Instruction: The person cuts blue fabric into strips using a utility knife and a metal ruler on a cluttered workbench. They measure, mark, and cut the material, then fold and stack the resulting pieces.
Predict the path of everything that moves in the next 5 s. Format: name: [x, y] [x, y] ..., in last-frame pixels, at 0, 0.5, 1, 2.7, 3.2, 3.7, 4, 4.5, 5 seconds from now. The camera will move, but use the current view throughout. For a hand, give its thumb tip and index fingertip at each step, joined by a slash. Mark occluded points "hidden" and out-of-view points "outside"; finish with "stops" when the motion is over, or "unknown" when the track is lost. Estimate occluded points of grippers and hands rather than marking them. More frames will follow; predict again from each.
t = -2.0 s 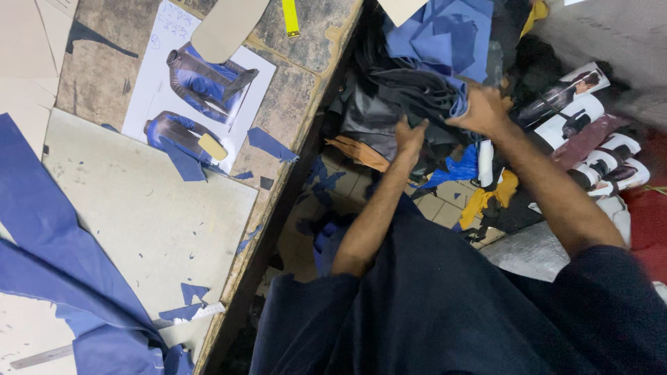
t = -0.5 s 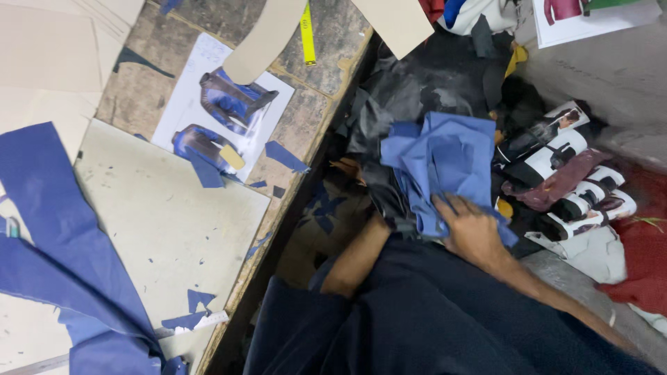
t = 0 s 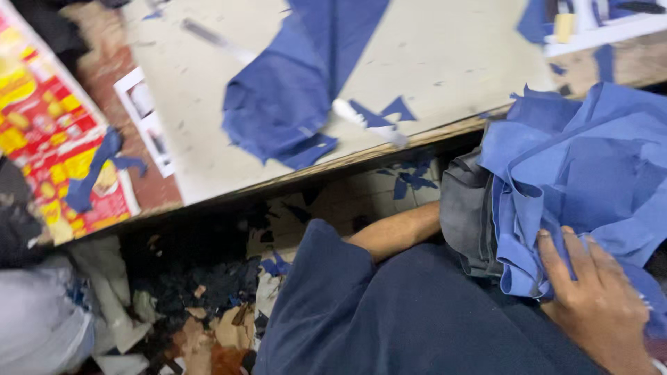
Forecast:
stack of blue and black fabric pieces: [563, 187] [281, 102] [271, 87] [291, 98] [291, 99] [293, 99] [280, 90] [283, 66] [316, 65]
long wide blue fabric panel: [313, 57] [313, 57] [313, 57] outside outside outside outside outside outside
left hand: [487, 175]/[505, 166] [268, 75]/[278, 52] [195, 77]/[185, 60] [270, 133]/[249, 140] [269, 131]/[248, 138] [272, 134]/[253, 139] [247, 133]/[261, 131] [295, 140]/[283, 89] [300, 93]/[328, 47]
right hand: [552, 285]/[542, 233] [292, 129]/[270, 110] [324, 128]/[290, 114] outside outside unknown

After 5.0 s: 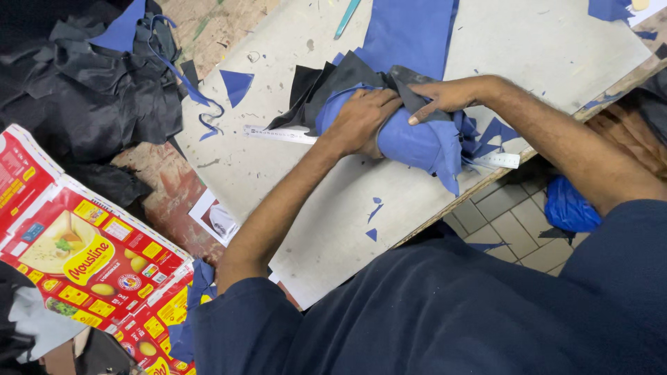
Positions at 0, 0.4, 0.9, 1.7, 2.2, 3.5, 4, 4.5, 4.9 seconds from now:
stack of blue and black fabric pieces: [386, 120] [388, 118] [391, 119] [400, 92] [410, 82] [416, 30] outside [503, 2] [497, 117]
long wide blue fabric panel: [412, 42] [416, 3] [415, 6] outside outside outside outside outside [495, 132]
left hand: [383, 152]/[403, 99] [377, 147]/[408, 98] [386, 126]/[407, 96] [381, 99]/[410, 35] [383, 98]/[404, 44] outside outside outside [486, 141]/[451, 79]
right hand: [414, 124]/[403, 92] [397, 55]/[400, 16] [420, 45]/[420, 7] [409, 102]/[418, 45] [411, 12]/[409, 1] [420, 40]/outside outside outside [540, 130]/[503, 113]

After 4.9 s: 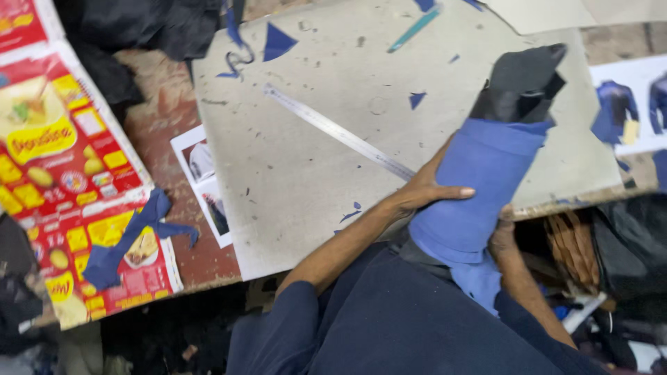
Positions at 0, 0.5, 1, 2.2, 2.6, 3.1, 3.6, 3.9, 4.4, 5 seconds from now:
stack of blue and black fabric pieces: [485, 182] [476, 252] [532, 119] [518, 110] stops
long wide blue fabric panel: [479, 193] [469, 261] [542, 110] [520, 102] stops
metal ruler: [360, 144] [360, 144] [360, 144] [360, 144] [396, 174] [382, 168] [315, 314] [387, 278] outside outside
ragged blue fabric strip: [127, 240] [127, 240] [127, 240] [127, 240] [127, 240] [127, 240] [132, 226] [133, 228] [311, 176] [572, 207]
left hand: [474, 194]/[465, 131] [457, 253]/[468, 205] [423, 123]/[409, 97] [493, 232]/[495, 227] [373, 215]/[361, 203] [434, 316]/[437, 287] [172, 209]/[124, 200] [134, 223]/[124, 223] [306, 204]/[318, 170] [607, 203]/[618, 185]
right hand: [514, 207]/[490, 182] [461, 302]/[504, 251] [541, 143]/[588, 82] [506, 214]/[499, 207] [464, 228]/[461, 198] [475, 193]/[470, 188] [454, 298]/[441, 287] [518, 323]/[512, 313] outside outside

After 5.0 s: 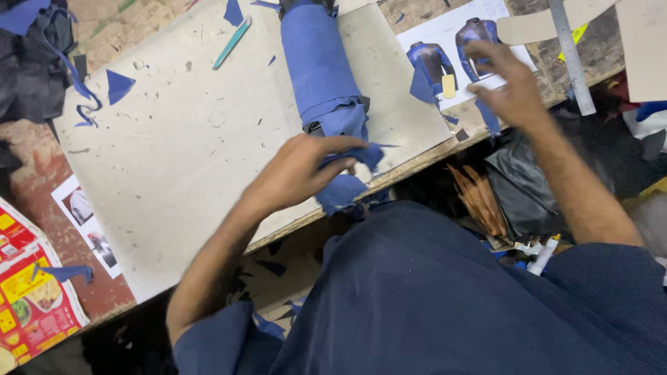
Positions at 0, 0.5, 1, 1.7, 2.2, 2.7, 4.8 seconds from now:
ragged blue fabric strip: [346, 172] [375, 109] [308, 169] [227, 219] [247, 187] [239, 193] [245, 173]
left hand: [352, 162]/[364, 142] [315, 130]/[311, 130] [266, 172]/[259, 172] [151, 217]/[156, 218] [178, 183]/[165, 183] [154, 200]/[145, 205] [164, 169]/[152, 160]
right hand: [470, 95]/[476, 54] [473, 84]/[466, 73] [408, 138]/[393, 124] [313, 215]/[299, 210] [299, 181]/[306, 178] [306, 177]/[312, 176] unknown

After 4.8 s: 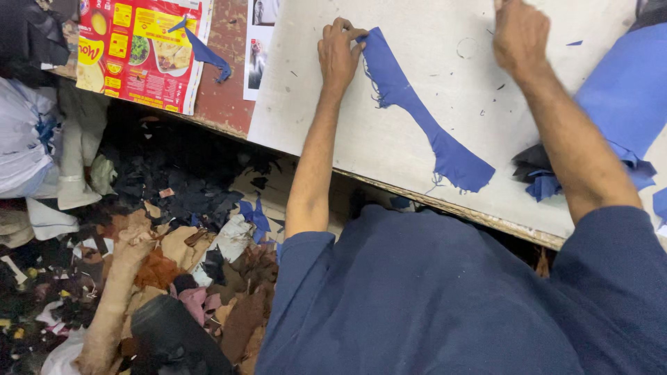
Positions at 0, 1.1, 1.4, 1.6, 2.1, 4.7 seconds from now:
ragged blue fabric strip: [419, 112] [412, 102] [424, 115] [425, 117] [435, 136] [422, 110]
teal utility knife: hidden [409, 112] [431, 131] [433, 133] [464, 174] [521, 184]
left hand: [366, 42]/[368, 24] [373, 37]/[381, 27] [386, 65]/[401, 49] [409, 118]/[428, 101] [430, 159]/[436, 121] [396, 23]/[384, 19]

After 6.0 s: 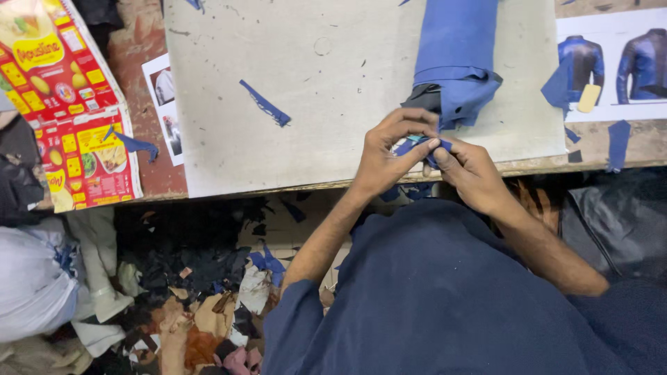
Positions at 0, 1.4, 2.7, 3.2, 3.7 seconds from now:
ragged blue fabric strip: [427, 151] [433, 209] [526, 182] [541, 184] [572, 335]
left hand: [434, 145]/[434, 132] [429, 196]/[437, 188] [513, 153]/[514, 149] [504, 149]/[510, 148] [562, 344]/[536, 319]
right hand: [437, 150]/[422, 156] [435, 208]/[444, 197] [534, 200]/[525, 184] [605, 220]/[584, 208] [635, 366]/[609, 345]

